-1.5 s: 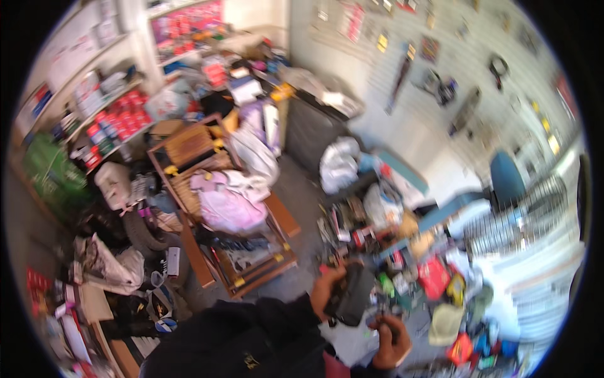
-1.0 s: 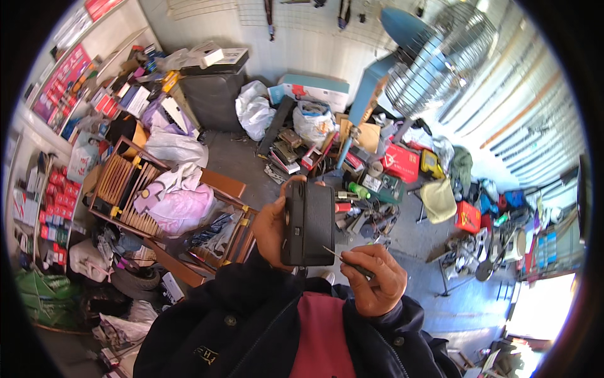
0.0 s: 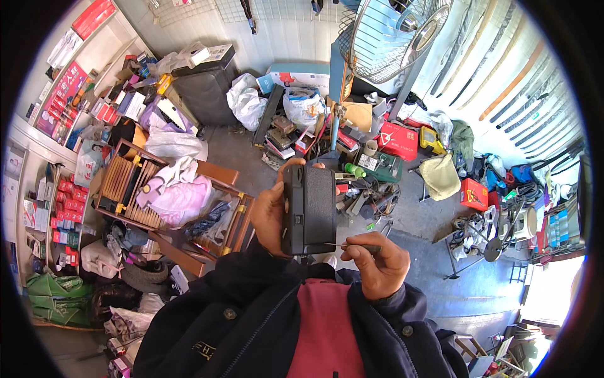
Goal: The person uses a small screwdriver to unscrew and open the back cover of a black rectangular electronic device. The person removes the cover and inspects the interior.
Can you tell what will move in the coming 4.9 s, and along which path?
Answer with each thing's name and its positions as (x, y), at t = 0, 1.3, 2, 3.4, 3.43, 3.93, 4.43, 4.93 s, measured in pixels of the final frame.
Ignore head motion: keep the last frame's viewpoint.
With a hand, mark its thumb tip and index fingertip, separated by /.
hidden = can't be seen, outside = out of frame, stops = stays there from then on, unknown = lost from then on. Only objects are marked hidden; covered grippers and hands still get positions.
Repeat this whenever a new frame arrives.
black compact camera: (310, 210) (311, 226) stops
left hand: (280, 180)/(302, 159) (295, 207)/(305, 183) (300, 214)/(309, 188) (288, 209)/(302, 187) stops
right hand: (351, 247)/(350, 243) (343, 255)/(337, 250) (342, 253)/(334, 262) (339, 254)/(338, 257) (339, 254)/(338, 257) (342, 253)/(342, 252) (344, 253)/(342, 252) (347, 251)/(344, 247)

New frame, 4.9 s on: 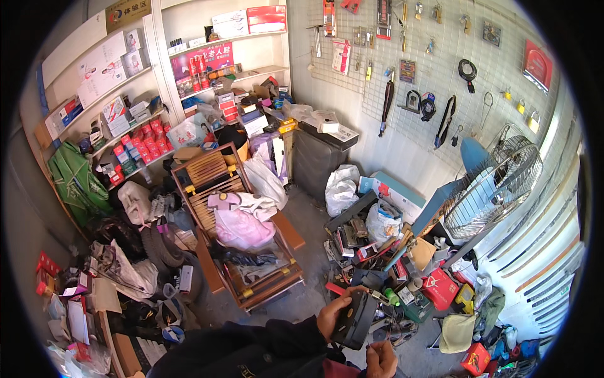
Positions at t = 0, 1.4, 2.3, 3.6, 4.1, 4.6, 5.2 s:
small screwdriver: hidden (365, 356) (362, 354) (370, 350) (365, 355) (362, 355) (380, 354)

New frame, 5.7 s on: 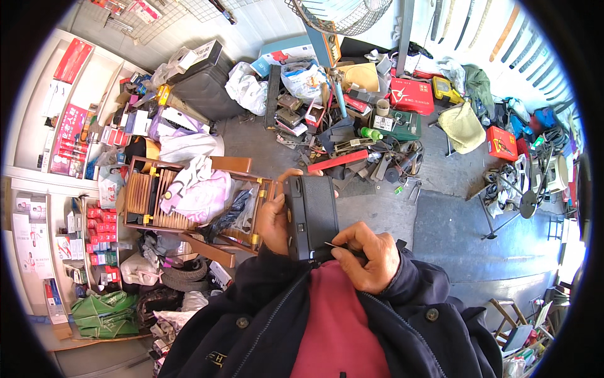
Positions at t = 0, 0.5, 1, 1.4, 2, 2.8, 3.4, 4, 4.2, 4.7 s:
black compact camera: (311, 217) (317, 226) (321, 232) (323, 244) (324, 245) (337, 232) (339, 220) (330, 206) (325, 201) (324, 206)
small screwdriver: (348, 249) (346, 259) (358, 236) (368, 237) (373, 238) (363, 251) (362, 249) (354, 236) (351, 235) (349, 235)
left hand: (279, 193)/(300, 170) (287, 201)/(313, 178) (295, 215)/(317, 185) (295, 236)/(326, 203) (307, 263)/(322, 221) (328, 272)/(333, 232) (327, 238)/(319, 193) (306, 192)/(315, 160) (300, 187)/(309, 157) (302, 197)/(304, 161)
right hand: (339, 254)/(342, 243) (331, 261)/(339, 254) (354, 236)/(351, 230) (367, 242)/(363, 230) (373, 244)/(375, 235) (360, 255)/(360, 244) (361, 254)/(358, 244) (354, 243)/(348, 227) (353, 243)/(347, 226) (348, 241)/(345, 232)

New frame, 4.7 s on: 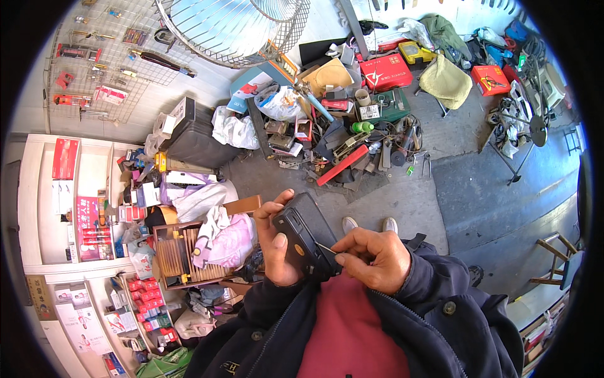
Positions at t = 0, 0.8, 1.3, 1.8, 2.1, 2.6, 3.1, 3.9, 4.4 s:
black compact camera: (308, 237) (307, 257) (309, 265) (304, 264) (284, 267) (279, 264) (279, 264) (292, 267) (295, 272)
small screwdriver: (342, 255) (336, 259) (339, 262) (339, 250) (338, 246) (327, 254) (323, 253) (325, 257) (324, 262)
left hand: (282, 238)/(277, 202) (286, 254)/(286, 220) (287, 265)/(299, 223) (270, 253)/(292, 220) (262, 248)/(276, 221) (259, 250)/(279, 220) (261, 251)/(278, 220) (261, 249)/(283, 222) (270, 251)/(285, 225)
right hand: (341, 261)/(337, 253) (333, 259)/(331, 255) (336, 260)/(334, 256) (345, 253)/(335, 246) (344, 250)/(334, 240) (329, 258)/(322, 249) (323, 257)/(320, 248) (328, 260)/(319, 253) (328, 265)/(319, 259)

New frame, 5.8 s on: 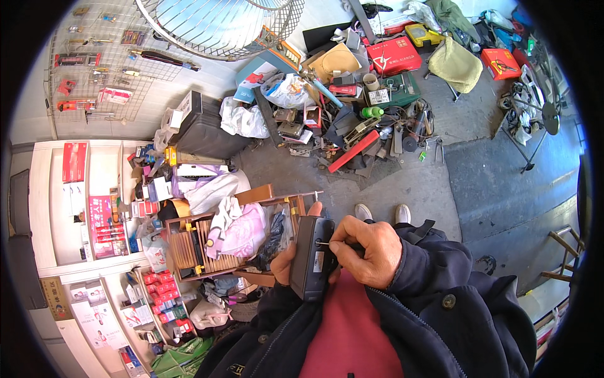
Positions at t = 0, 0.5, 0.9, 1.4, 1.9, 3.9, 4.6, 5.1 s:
left hand: (287, 244)/(314, 207) (290, 238)/(315, 203) (290, 235)/(315, 201) (288, 238)/(310, 203) (293, 247)/(297, 207) (292, 258)/(304, 216) (291, 249)/(304, 216) (283, 241)/(301, 218)

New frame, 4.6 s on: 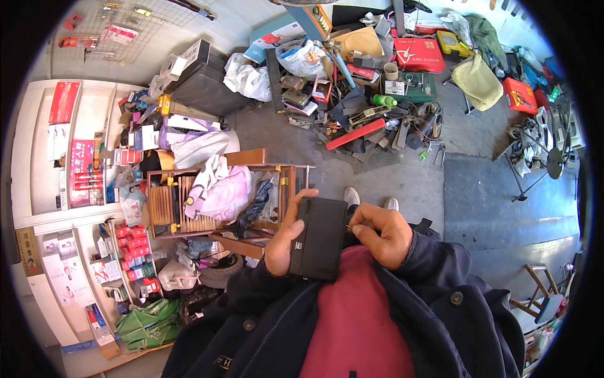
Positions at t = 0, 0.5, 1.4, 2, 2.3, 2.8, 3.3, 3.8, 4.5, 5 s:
black compact camera: (318, 238) (315, 239) (312, 243) (305, 240) (298, 241) (294, 244) (296, 245) (298, 244) (302, 241) (307, 241)
small screwdriver: (360, 228) (357, 230) (354, 234) (340, 235) (334, 233) (330, 235) (332, 236) (333, 235) (339, 230) (349, 232)
left hand: (300, 224)/(315, 190) (292, 214)/(314, 191) (274, 210)/(305, 195) (272, 210)/(294, 196) (278, 218)/(288, 199) (277, 220)/(292, 201) (276, 222)/(287, 199) (280, 217)/(293, 198) (282, 207)/(317, 205) (287, 209)/(318, 203)
right hand: (358, 231)/(356, 231) (354, 229)/(351, 231) (352, 235)/(349, 236) (346, 236)/(341, 231) (339, 237)/(335, 227) (334, 235)/(336, 235) (333, 238)/(336, 238) (335, 236)/(338, 237) (340, 231)/(342, 234) (347, 233)/(345, 235)

